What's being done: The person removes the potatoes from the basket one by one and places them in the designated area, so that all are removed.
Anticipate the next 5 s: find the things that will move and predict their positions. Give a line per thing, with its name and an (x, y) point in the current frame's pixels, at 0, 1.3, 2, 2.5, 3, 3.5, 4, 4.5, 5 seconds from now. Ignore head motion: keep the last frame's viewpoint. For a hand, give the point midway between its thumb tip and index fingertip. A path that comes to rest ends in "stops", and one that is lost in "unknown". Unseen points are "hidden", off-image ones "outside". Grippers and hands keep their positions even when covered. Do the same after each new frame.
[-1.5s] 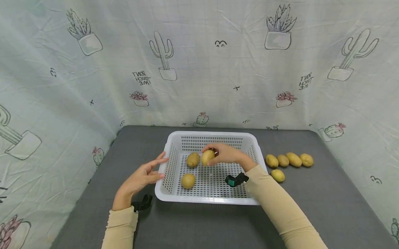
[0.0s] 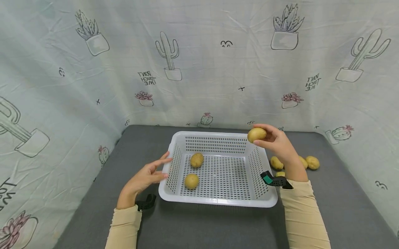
oval yellow potato: (257, 135) (305, 171) (298, 175) (296, 175) stops
right hand: (253, 134) (304, 167) (298, 172) (295, 173) (295, 173) (298, 172) (305, 173) (305, 170) (295, 166)

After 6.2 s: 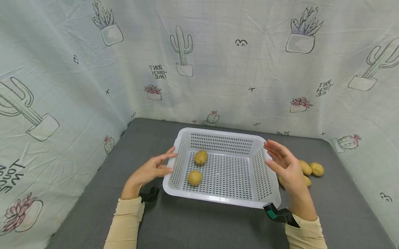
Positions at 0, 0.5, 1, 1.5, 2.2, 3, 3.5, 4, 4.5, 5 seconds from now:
right hand: (268, 152) (245, 140) (222, 134) (208, 130) (201, 141) (199, 153) (197, 157) (197, 158) (198, 157) (199, 153)

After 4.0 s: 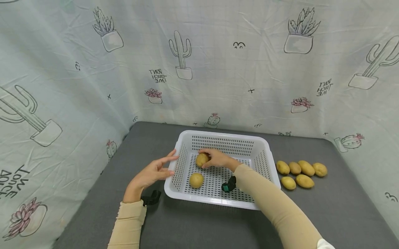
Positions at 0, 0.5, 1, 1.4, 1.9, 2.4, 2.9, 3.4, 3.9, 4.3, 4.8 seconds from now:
long brownish potato: (202, 160) (204, 158) (205, 155) (206, 149) (211, 140) (217, 135) (227, 131) (243, 132) (273, 139) (291, 147) (304, 160)
right hand: (198, 160) (199, 159) (200, 155) (201, 150) (206, 141) (212, 135) (223, 131) (242, 131) (273, 138) (291, 146) (303, 159)

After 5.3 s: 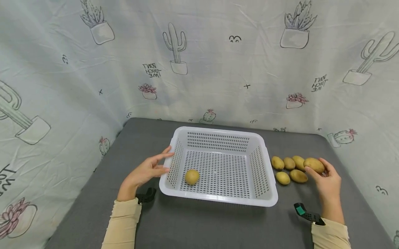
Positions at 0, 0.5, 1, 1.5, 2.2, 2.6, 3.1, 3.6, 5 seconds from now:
long brownish potato: (314, 165) (317, 174) (317, 176) (317, 177) (315, 177) stops
right hand: (313, 163) (317, 172) (320, 173) (320, 174) (322, 175) (319, 175) (321, 176) (324, 168) (237, 123)

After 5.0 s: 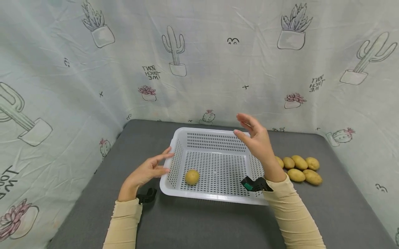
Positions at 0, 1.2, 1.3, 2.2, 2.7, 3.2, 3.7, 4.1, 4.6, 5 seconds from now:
round yellow potato: (192, 177) (192, 177) (192, 177) (192, 177) (190, 177) (192, 179) (194, 177) (196, 169) (199, 159) (205, 149)
right hand: (236, 123) (194, 149) (193, 155) (188, 177) (186, 179) (187, 183) (189, 180) (192, 172) (195, 161) (200, 151)

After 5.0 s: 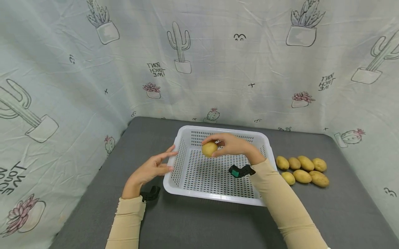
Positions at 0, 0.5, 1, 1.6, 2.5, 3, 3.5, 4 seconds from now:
round yellow potato: (209, 149) (222, 141) (246, 137) (283, 140) (324, 163) (336, 173) (336, 179) (335, 180)
right hand: (204, 151) (218, 142) (243, 137) (282, 139) (324, 160) (336, 170) (337, 176) (337, 176)

